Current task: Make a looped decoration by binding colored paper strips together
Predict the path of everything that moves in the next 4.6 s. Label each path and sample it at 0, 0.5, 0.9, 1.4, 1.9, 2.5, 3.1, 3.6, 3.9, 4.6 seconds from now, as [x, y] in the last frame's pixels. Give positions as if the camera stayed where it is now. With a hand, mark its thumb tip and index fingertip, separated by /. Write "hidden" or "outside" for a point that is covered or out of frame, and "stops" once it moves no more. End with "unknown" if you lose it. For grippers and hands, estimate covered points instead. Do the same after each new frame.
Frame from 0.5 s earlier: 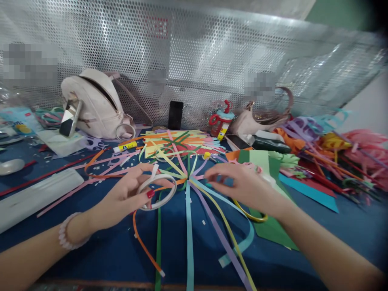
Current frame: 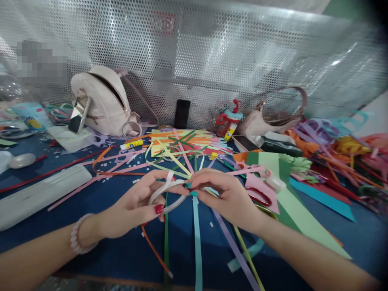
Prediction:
red and yellow handled scissors: [253, 200] [253, 200] [253, 200] [253, 200] [253, 200] [253, 200] [248, 203] [250, 197] [255, 179] [202, 204]
white tape roll: [168, 196] [169, 195] [162, 184] [164, 184] [164, 184] [167, 186] [166, 183] [170, 182] [173, 185] [169, 188]
left hand: [165, 203]/[173, 179] [167, 204]/[175, 178] [164, 192]/[170, 168] [165, 194]/[171, 170] [165, 193]/[172, 169] [161, 178]/[171, 173] [164, 184]/[173, 176] [165, 183]/[172, 167] [168, 186]/[175, 183] [161, 191]/[170, 189]
right hand: [197, 190]/[192, 191] [198, 186]/[196, 190] [203, 176]/[202, 178] [202, 178]/[198, 179] [201, 179]/[198, 181] [200, 178]/[200, 178] [259, 202]/[254, 201] [261, 204]/[258, 198] [251, 187]/[250, 178] [194, 218]/[196, 192]

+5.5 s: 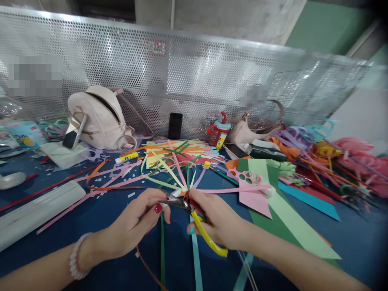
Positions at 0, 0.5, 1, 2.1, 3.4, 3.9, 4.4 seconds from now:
red and yellow handled scissors: [195, 213] [203, 211] [235, 190] [232, 199] stops
white tape roll: [166, 201] [165, 198] [165, 192] [168, 197] stops
left hand: [158, 207]/[166, 203] [158, 199]/[164, 199] [158, 199]/[166, 196] [159, 203]/[169, 203] [160, 204]/[167, 209] stops
right hand: [189, 223]/[192, 210] [193, 213]/[202, 207] [233, 194]/[242, 195] [220, 185]/[219, 190] [189, 190]/[187, 192] stops

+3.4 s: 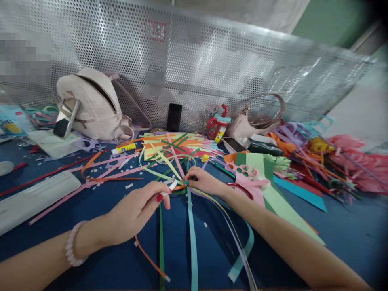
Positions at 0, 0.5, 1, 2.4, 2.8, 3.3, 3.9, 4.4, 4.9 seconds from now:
red and yellow handled scissors: [236, 190] [236, 190] [236, 190] [232, 190] [231, 185] [208, 215] stops
white tape roll: [168, 189] [168, 188] [168, 189] [165, 186] [168, 188] [175, 201] [177, 203] stops
left hand: [160, 195]/[167, 201] [159, 195]/[166, 202] [160, 196]/[166, 203] [160, 189]/[166, 183] [162, 193]/[168, 188] [168, 206]/[176, 200] [170, 210]/[179, 204] [170, 212]/[179, 212] [168, 212]/[177, 218]
right hand: [188, 182]/[185, 184] [189, 181]/[186, 181] [187, 183]/[186, 184] [243, 196]/[240, 191] [220, 195]/[216, 180] [201, 233]/[200, 208] [197, 238]/[198, 212] [197, 238]/[199, 214] [196, 227]/[206, 213]

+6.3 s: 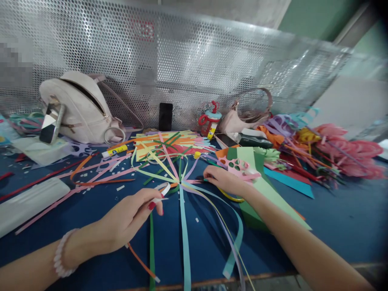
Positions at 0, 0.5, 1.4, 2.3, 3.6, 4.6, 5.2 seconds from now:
left hand: [153, 202]/[160, 207] [152, 204]/[159, 208] [147, 198]/[158, 198] [149, 198]/[160, 200] [147, 201]/[155, 206] [148, 202]/[159, 204] [147, 197]/[158, 198]
right hand: [208, 177]/[206, 181] [206, 175]/[204, 179] [181, 175]/[181, 180] [178, 175]/[179, 182] [181, 176]/[179, 180] [180, 178]/[177, 181] [186, 169]/[185, 171]

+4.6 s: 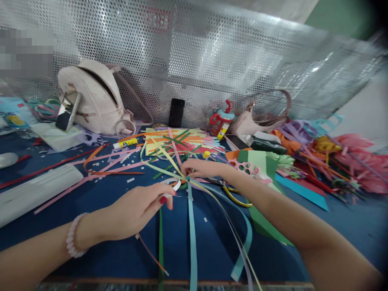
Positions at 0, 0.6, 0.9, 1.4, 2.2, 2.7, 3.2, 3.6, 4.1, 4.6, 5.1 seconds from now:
red and yellow handled scissors: [227, 188] [227, 188] [228, 186] [239, 171] [199, 212] [199, 213] [199, 214] [198, 213] [198, 210] [233, 180] [230, 188]
left hand: [163, 197]/[172, 201] [161, 193]/[171, 194] [162, 190]/[169, 187] [162, 188]/[170, 183] [166, 203]/[177, 198] [166, 204]/[177, 202] [165, 205]/[177, 211] [166, 205]/[176, 211] [165, 203]/[174, 209] [165, 197]/[173, 200] [165, 198]/[173, 200]
right hand: [190, 176]/[187, 179] [197, 168]/[196, 170] [239, 188]/[235, 185] [233, 180]/[231, 176] [188, 226]/[193, 204] [188, 230]/[191, 206] [188, 232]/[191, 208] [192, 221]/[196, 211] [192, 215]/[200, 211] [231, 182]/[237, 183] [224, 175]/[218, 177]

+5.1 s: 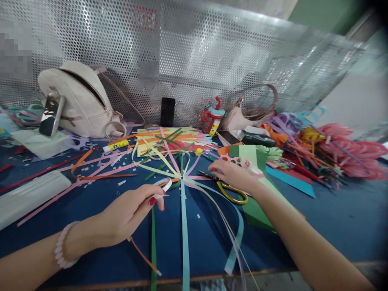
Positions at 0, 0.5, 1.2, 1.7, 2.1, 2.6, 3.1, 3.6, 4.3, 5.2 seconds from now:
right hand: [215, 171]/[210, 174] [210, 172]/[208, 175] [208, 171]/[206, 173] [186, 175]/[185, 177] [184, 176]/[182, 179] [185, 177]/[183, 180] [187, 173]/[184, 175] [186, 177]/[183, 180] [185, 178]/[182, 181] [187, 178]/[187, 176]

